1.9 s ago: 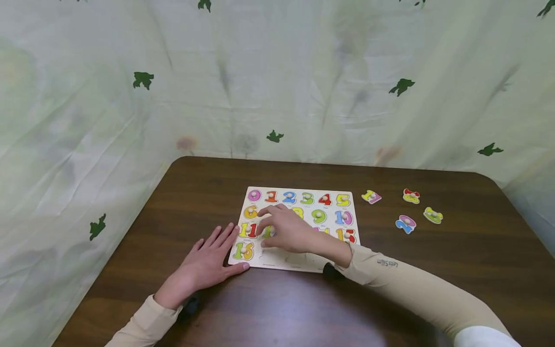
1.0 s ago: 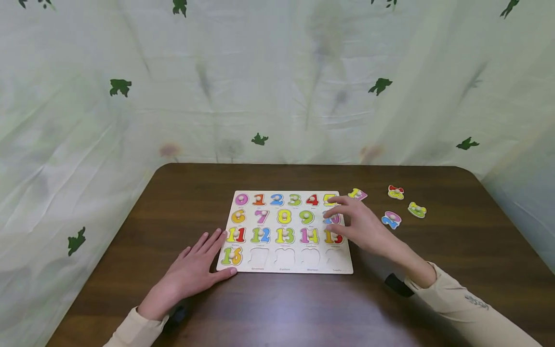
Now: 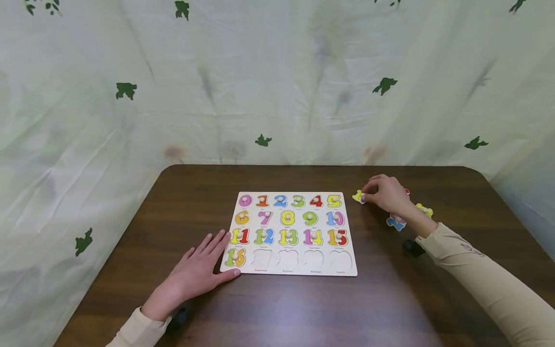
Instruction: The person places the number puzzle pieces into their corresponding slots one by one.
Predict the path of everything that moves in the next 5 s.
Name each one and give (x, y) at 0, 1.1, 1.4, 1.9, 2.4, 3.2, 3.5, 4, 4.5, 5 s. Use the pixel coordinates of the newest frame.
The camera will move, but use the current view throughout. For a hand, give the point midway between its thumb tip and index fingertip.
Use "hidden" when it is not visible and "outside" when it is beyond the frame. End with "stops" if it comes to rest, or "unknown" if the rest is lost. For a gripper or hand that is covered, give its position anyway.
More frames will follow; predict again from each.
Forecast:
yellow and pink number 17 puzzle piece: (361, 197) (332, 224) (304, 240) (267, 256) (259, 259) stops
right hand: (354, 195) (324, 226) (297, 242) (259, 256) (252, 258) (292, 231) (320, 221) (366, 203) (393, 187) (394, 191)

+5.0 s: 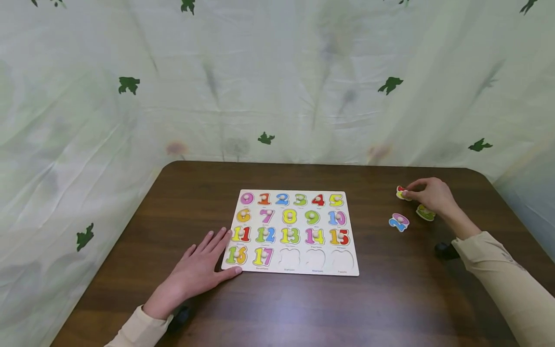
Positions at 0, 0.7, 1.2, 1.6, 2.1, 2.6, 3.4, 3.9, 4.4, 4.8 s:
red and yellow number 18 puzzle piece: (403, 193) (387, 197) (348, 220) (310, 247) (289, 258) stops
right hand: (397, 191) (379, 195) (340, 220) (303, 249) (281, 258) (290, 250) (348, 238) (394, 221) (421, 210) (416, 212)

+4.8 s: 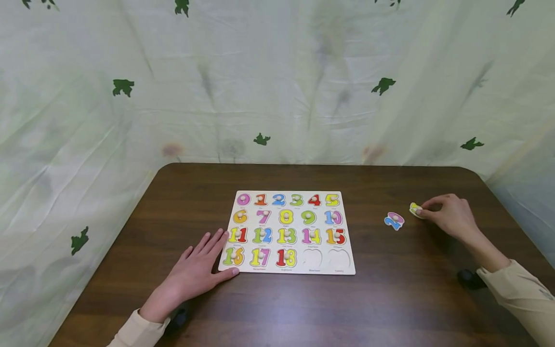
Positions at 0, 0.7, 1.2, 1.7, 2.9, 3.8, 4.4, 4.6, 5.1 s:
yellow and green number 19 puzzle piece: (417, 210) (413, 208) (397, 213) (365, 229) (312, 257) stops
blue and pink number 20 puzzle piece: (395, 221) (395, 221) (395, 221) (395, 221) (395, 221) (395, 221) (396, 223) (396, 222) (381, 226)
right hand: (411, 211) (407, 206) (389, 212) (357, 231) (305, 258) (372, 230) (387, 221) (388, 221) (374, 227)

